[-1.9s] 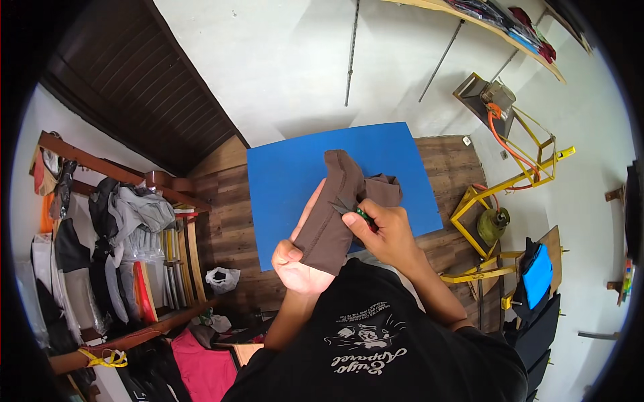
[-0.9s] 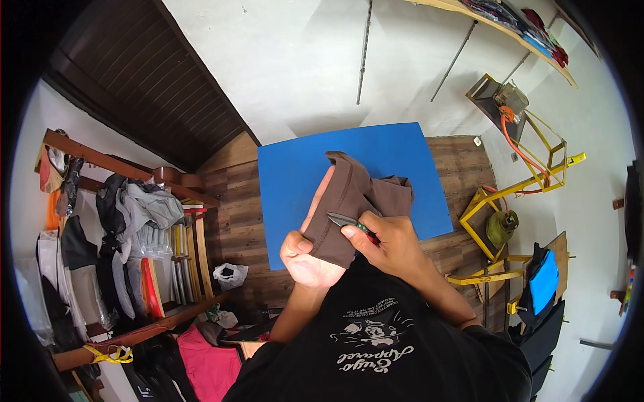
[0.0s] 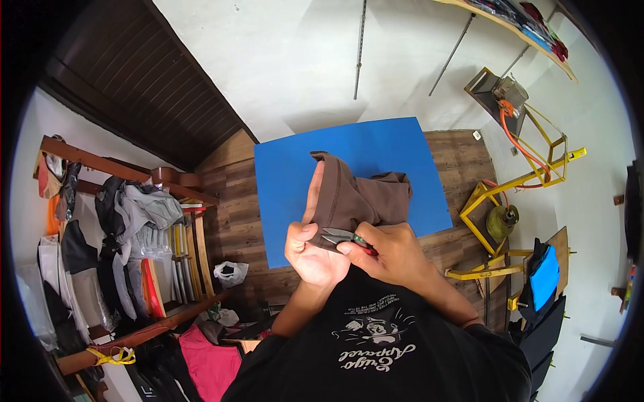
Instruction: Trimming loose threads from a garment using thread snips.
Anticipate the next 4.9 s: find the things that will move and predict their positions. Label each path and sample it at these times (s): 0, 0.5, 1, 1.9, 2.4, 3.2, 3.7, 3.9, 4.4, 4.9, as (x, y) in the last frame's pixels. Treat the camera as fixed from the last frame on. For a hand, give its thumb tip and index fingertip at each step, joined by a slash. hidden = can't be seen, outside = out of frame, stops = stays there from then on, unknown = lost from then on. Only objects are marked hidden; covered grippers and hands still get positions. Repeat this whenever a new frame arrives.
brown garment: (354, 201) (352, 208) (349, 213) (372, 210) (407, 168) (359, 199) (351, 232) (355, 229) (357, 230) (353, 233)
red and green thread snips: (350, 238) (348, 249) (353, 247) (423, 152) (508, 141) (309, 261) (374, 201) (381, 195) (380, 201) (367, 212)
left hand: (304, 225)/(323, 168) (302, 227)/(320, 173) (299, 234)/(319, 178) (329, 217)/(348, 198) (386, 104)/(382, 115) (320, 163)/(338, 153) (343, 178)/(355, 178) (352, 181)/(366, 175) (356, 189)/(372, 176) (355, 179)/(367, 186)
right hand: (342, 250)/(368, 244) (340, 262)/(365, 254) (347, 256)/(367, 250) (397, 161)/(420, 167) (484, 126)/(500, 147) (313, 270)/(320, 248) (370, 215)/(387, 201) (374, 210)/(395, 202) (373, 212)/(395, 208) (362, 225)/(389, 220)

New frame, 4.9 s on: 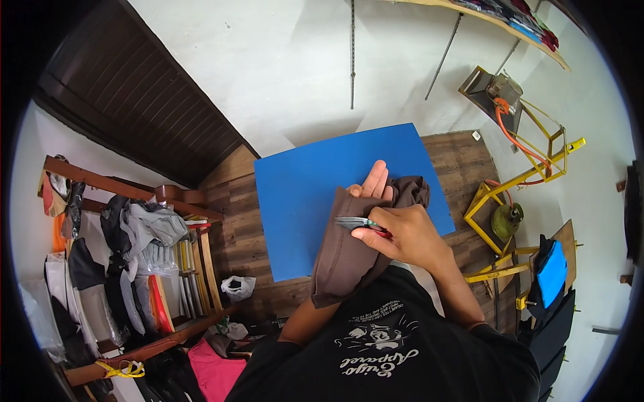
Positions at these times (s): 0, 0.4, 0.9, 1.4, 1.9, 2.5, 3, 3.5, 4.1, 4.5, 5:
brown garment: (350, 245) (352, 242) (357, 221) (360, 224) (363, 222) (378, 241) (426, 216) (382, 217) (362, 229) (370, 230) (362, 223)
red and green thread snips: (362, 224) (362, 229) (363, 241) (365, 253) (368, 257) (404, 186) (544, 171) (446, 125) (391, 207) (392, 211) (376, 221)
left hand: (350, 191)/(361, 198) (356, 188)/(369, 187) (355, 179)/(364, 181) (342, 191)/(351, 167) (323, 194)/(340, 176) (357, 201)/(364, 189) (369, 247)/(378, 228) (325, 235)/(349, 204) (324, 246)/(342, 207) (334, 245)/(358, 208) (328, 246)/(349, 206)
right hand: (358, 237)/(384, 230) (356, 240)/(385, 235) (357, 254)/(384, 245) (361, 263)/(387, 256) (364, 267)/(389, 260) (379, 198)/(391, 190) (504, 162)/(529, 176) (419, 129)/(428, 134) (386, 209)/(400, 213) (384, 219)/(399, 225) (366, 226)/(386, 228)

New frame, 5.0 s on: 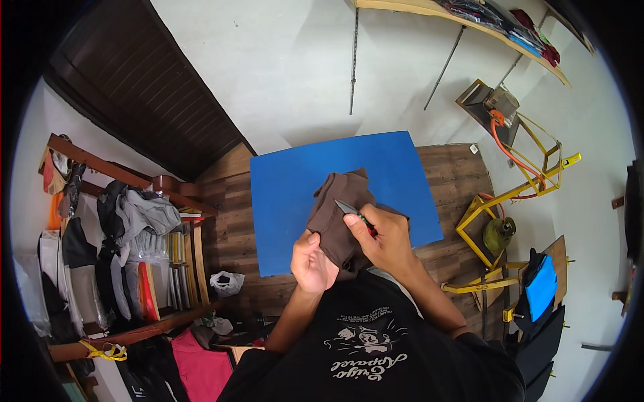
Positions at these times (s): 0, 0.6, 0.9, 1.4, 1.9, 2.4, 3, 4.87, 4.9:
brown garment: (342, 216) (347, 193) (336, 188) (335, 214) (355, 213) (429, 192) (435, 162) (346, 204) (347, 203)
red and green thread snips: (357, 216) (352, 214) (346, 213) (393, 153) (414, 162) (575, 129) (610, 109) (388, 215) (387, 216)
left hand: (307, 236)/(331, 200) (319, 217)/(338, 188) (322, 212)/(329, 182) (293, 212)/(315, 183) (328, 161)/(326, 159) (349, 201)/(345, 179) (271, 156)/(276, 143) (309, 183)/(331, 181) (314, 182)/(335, 181)
right hand: (346, 220)/(367, 224) (341, 220)/(362, 229) (336, 216)/(357, 224) (382, 156)/(377, 180) (395, 174)/(406, 177) (558, 125)/(556, 125) (602, 97)/(597, 82) (364, 224)/(378, 230) (363, 225)/(379, 231)

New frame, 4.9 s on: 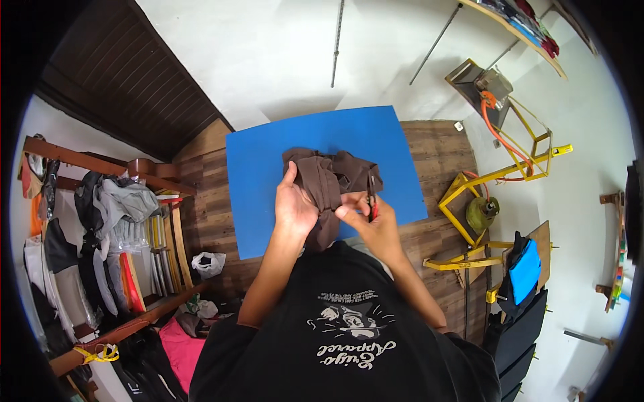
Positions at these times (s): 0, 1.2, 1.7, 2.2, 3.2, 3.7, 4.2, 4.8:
brown garment: (328, 185) (353, 202) (342, 206) (330, 219) (317, 212) (315, 207) (326, 180) (321, 180)
red and green thread snips: (371, 199) (398, 199) (423, 197) (405, 165) (380, 172) (398, 158) (410, 81) (374, 118)
left hand: (291, 162)/(315, 160) (348, 210)/(340, 209) (306, 177)/(302, 184) (249, 173)/(239, 190) (289, 178)/(279, 184) (253, 180)/(256, 180) (281, 157)/(251, 161) (276, 145)/(250, 158)
right hand: (345, 209)/(362, 215) (363, 224)/(394, 218) (395, 212)/(416, 214) (386, 183)/(410, 187) (342, 186)/(364, 183) (384, 185)/(400, 175) (396, 120)/(414, 109) (340, 128)/(363, 132)

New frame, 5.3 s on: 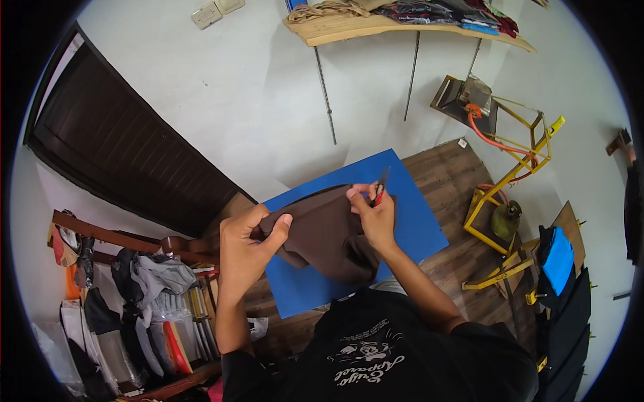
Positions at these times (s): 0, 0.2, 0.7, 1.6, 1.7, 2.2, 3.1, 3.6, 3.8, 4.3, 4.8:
brown garment: (327, 231) (333, 225) (340, 246) (338, 265) (337, 260) (342, 250) (357, 243) (353, 247) (350, 246) (351, 244) (349, 240)
red and green thread snips: (380, 188) (411, 168) (397, 170) (368, 237) (364, 240) (338, 270) (360, 265) (354, 269) (351, 269) (350, 265) (351, 256)
left hand: (285, 217)/(269, 233) (266, 217)/(251, 238) (287, 300)/(274, 287) (326, 273)/(333, 274) (317, 272)/(328, 272) (312, 277)/(326, 273) (335, 269)/(343, 265) (338, 277)/(339, 262) (336, 277)/(339, 261) (334, 272)/(335, 258) (333, 270)/(335, 256)
right hand: (352, 193)/(369, 198) (382, 173)/(401, 176) (360, 199)/(386, 186) (346, 246)/(365, 245) (345, 251)/(360, 244) (334, 283)/(346, 273) (355, 277)/(369, 271) (348, 281)/(361, 275) (346, 280)/(359, 277) (343, 279)/(355, 275) (344, 269)/(356, 268)

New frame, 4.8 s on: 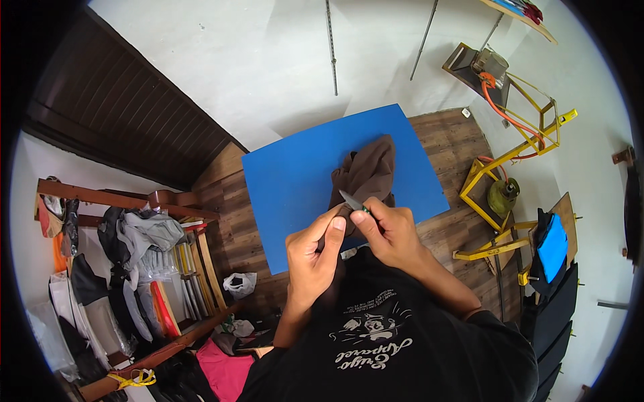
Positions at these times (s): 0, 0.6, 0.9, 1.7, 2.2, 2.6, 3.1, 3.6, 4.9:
brown garment: (360, 186) (357, 188) (348, 197) (346, 205) (349, 214) (351, 220) (360, 215) (363, 213) (365, 218)
red and green thread snips: (359, 206) (374, 188) (369, 186) (389, 184) (365, 206) (376, 207) (371, 228) (374, 224) (401, 183)
left hand: (340, 220)/(342, 203) (344, 216)/(349, 218) (326, 210)/(336, 221) (305, 209)/(323, 208) (313, 219)/(323, 224) (306, 222)/(317, 229) (315, 226)/(327, 232) (325, 224)/(335, 229) (352, 264)/(336, 265)
right hand: (352, 220)/(364, 220) (360, 193)/(359, 200) (355, 194)/(354, 197) (364, 192)/(366, 193) (349, 220)/(354, 224) (367, 217)/(375, 223) (362, 242)/(391, 237) (365, 238)/(392, 233) (385, 200)/(391, 206)

